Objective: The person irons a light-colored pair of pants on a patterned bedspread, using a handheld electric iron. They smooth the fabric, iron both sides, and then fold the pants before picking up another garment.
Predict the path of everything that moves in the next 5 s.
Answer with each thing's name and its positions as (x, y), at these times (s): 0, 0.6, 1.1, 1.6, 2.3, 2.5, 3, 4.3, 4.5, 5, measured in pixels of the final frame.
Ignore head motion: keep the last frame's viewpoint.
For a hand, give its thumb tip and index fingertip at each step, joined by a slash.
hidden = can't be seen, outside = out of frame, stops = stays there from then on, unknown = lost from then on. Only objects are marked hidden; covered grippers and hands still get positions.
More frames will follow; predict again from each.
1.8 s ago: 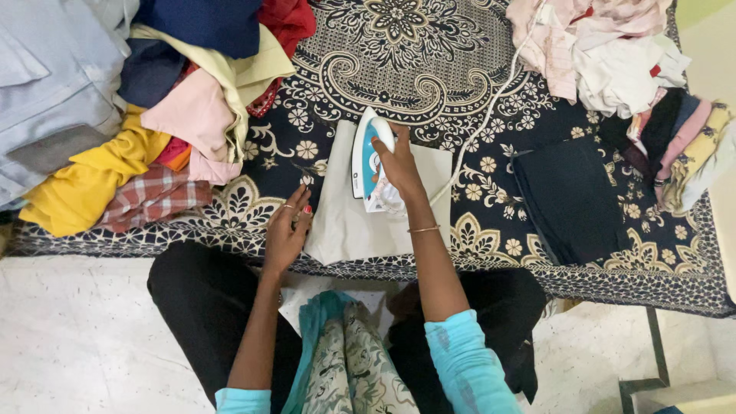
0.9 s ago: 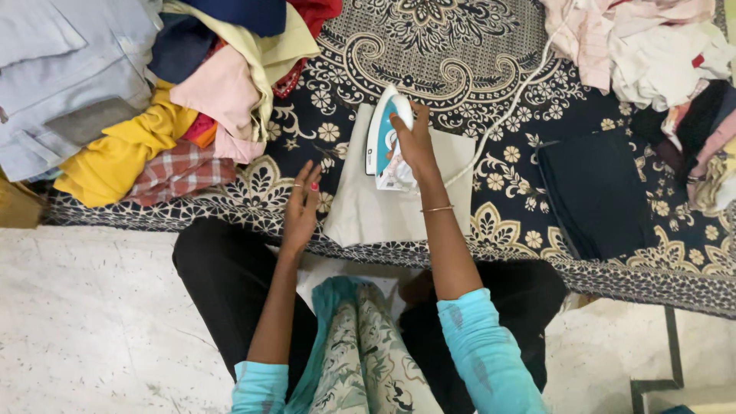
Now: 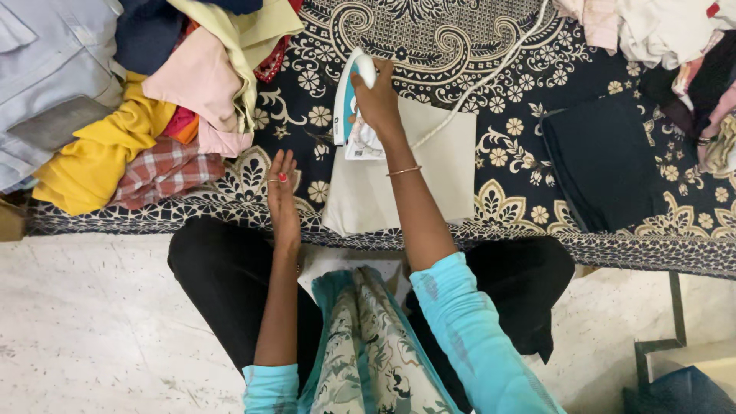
white and teal electric iron: (358, 106) (354, 161) (358, 185) (442, 204) (458, 165) (461, 205) (471, 128) (444, 203) (436, 158) (439, 165)
left hand: (282, 173)/(280, 151) (273, 173)/(272, 152) (271, 175)/(272, 153) (330, 184)/(320, 154) (358, 207)/(355, 174) (361, 209)/(355, 173) (362, 207)/(355, 169) (367, 238)/(340, 162) stops
right hand: (352, 72)/(370, 59) (353, 150)/(371, 129) (356, 179)/(370, 152) (442, 207)/(458, 180) (460, 147)/(474, 133) (465, 198)/(480, 178) (481, 99)/(495, 92) (446, 195)/(460, 174) (439, 144)/(455, 130) (445, 150)/(454, 134)

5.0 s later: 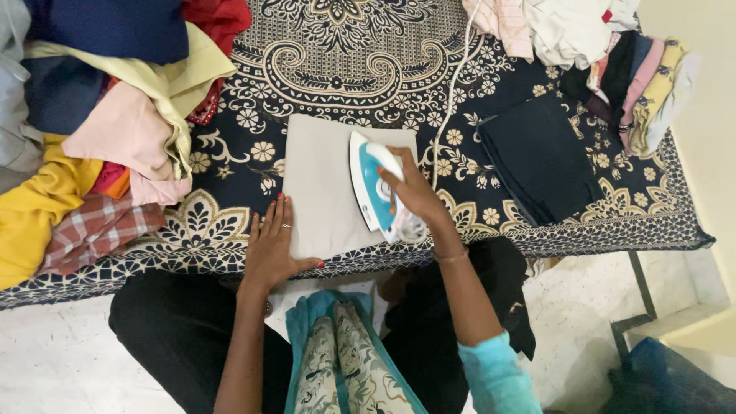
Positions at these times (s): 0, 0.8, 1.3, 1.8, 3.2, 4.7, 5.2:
white and teal electric iron: (377, 185) (364, 173) (330, 169) (335, 163) (301, 208) (375, 223) (371, 221)
left hand: (325, 268)/(285, 197) (316, 259)/(298, 222) (314, 259)/(301, 220) (311, 261)/(293, 226) (318, 277)/(265, 225) (307, 252)/(317, 240) (308, 252)/(316, 243)
right hand: (379, 171)/(387, 155) (372, 180)/(371, 139) (332, 157)/(335, 129) (334, 151)/(335, 122) (305, 201)/(298, 170) (377, 213)/(373, 183) (373, 210)/(373, 183)

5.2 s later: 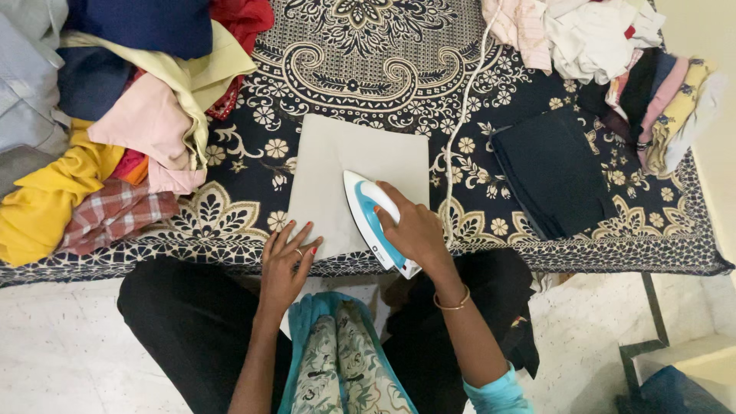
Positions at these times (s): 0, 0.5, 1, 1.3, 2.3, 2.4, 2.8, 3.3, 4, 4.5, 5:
white and teal electric iron: (376, 222) (360, 200) (349, 184) (343, 145) (370, 150) (373, 154) (425, 217) (434, 171) (438, 172) (467, 198) (483, 179)
left hand: (312, 249)/(321, 242) (311, 250)/(320, 247) (312, 248)/(319, 248) (309, 247)/(317, 244) (332, 228)/(311, 188) (335, 232)/(310, 188) (341, 242)/(310, 189) stops
right hand: (378, 211)/(381, 184) (362, 191)/(367, 163) (352, 174)/(361, 147) (341, 124)/(355, 102) (372, 120)/(378, 99) (375, 126)/(377, 105) (428, 200)/(428, 175) (447, 157)/(446, 135) (446, 160)/(444, 135) (474, 190)/(469, 164) (485, 168)/(516, 138)

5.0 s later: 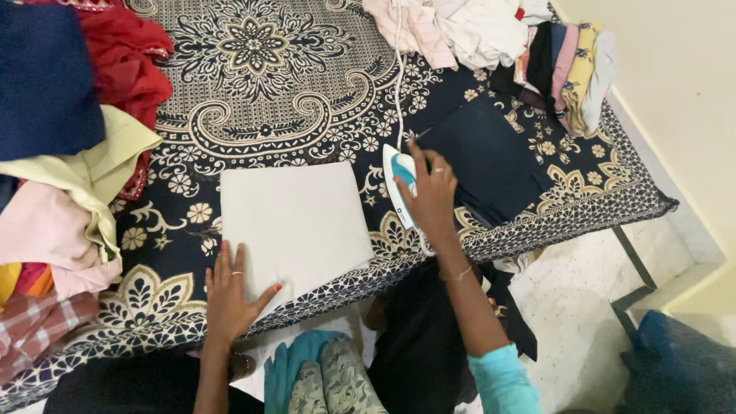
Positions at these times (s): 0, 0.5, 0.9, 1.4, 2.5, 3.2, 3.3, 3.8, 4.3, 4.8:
folded light beige pants: (294, 233) (294, 233) (286, 226) (295, 226) (295, 246) (193, 268) (186, 275) (245, 188) (277, 216) (272, 212)
left hand: (278, 287)/(238, 244) (219, 267)/(211, 246) (208, 264)/(201, 248) (254, 267)/(230, 238) (291, 272)/(273, 247) (163, 284)/(135, 250) (154, 293)/(131, 258) (180, 211)/(187, 192) (207, 296)/(187, 290) (222, 259)/(209, 266)
right hand: (397, 179)/(414, 145) (343, 246)/(367, 213) (339, 241)/(359, 232) (343, 238)/(350, 220) (309, 357)/(330, 284) (303, 357)/(308, 324) (328, 336)/(322, 311) (370, 214)/(335, 197) (373, 260)/(359, 254) (336, 273)/(331, 264)

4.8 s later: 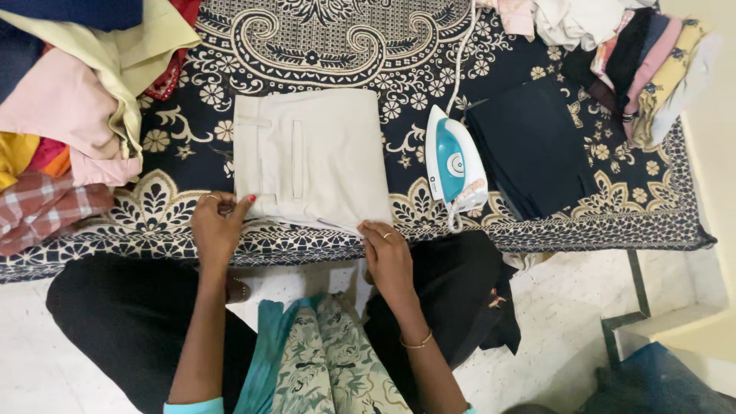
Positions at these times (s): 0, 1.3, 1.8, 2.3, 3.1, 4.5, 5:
white and teal electric iron: (454, 161) (450, 163) (454, 160) (444, 167) (375, 187) (351, 148) (354, 144)
left hand: (249, 200)/(234, 203) (291, 178)/(278, 152) (392, 243)/(390, 218) (281, 190)/(260, 158) (290, 203)/(263, 171) (287, 207)/(262, 175) (292, 207)/(287, 185)
right hand: (364, 241)/(361, 230) (469, 154)/(479, 138) (472, 155)/(485, 138) (455, 151)/(468, 128) (376, 175)/(375, 149) (351, 132)/(353, 108) (351, 124)/(352, 100)

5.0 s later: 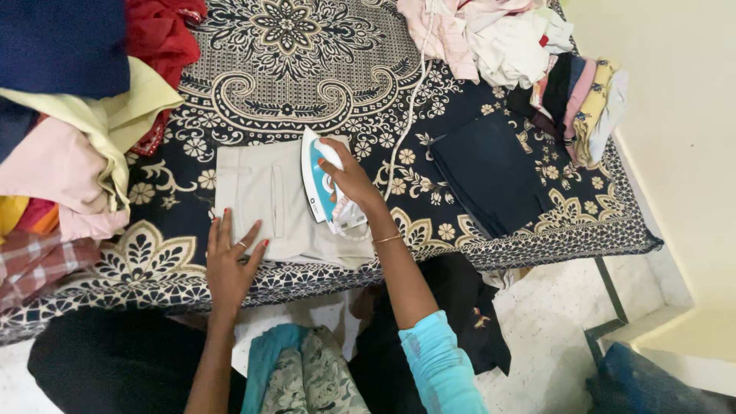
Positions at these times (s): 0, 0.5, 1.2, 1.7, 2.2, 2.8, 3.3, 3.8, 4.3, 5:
white and teal electric iron: (323, 181) (349, 255) (315, 179) (319, 186) (340, 245) (309, 214) (318, 157) (323, 217) (298, 222) (277, 180)
left hand: (265, 244)/(260, 224) (251, 249)/(251, 229) (230, 229)/(207, 204) (227, 229)/(206, 206) (138, 236)/(145, 217) (118, 236)/(125, 214) (240, 240)/(239, 219) (232, 241)/(230, 218) (232, 243)/(226, 217) (230, 244)/(222, 214)
right hand: (318, 164)/(319, 142) (346, 245)/(338, 218) (312, 164)/(315, 141) (315, 170)/(317, 147) (336, 234)/(333, 208) (308, 204)/(309, 181) (315, 137)/(319, 119) (318, 206)/(318, 182) (294, 212)/(292, 188) (273, 158)/(274, 141)

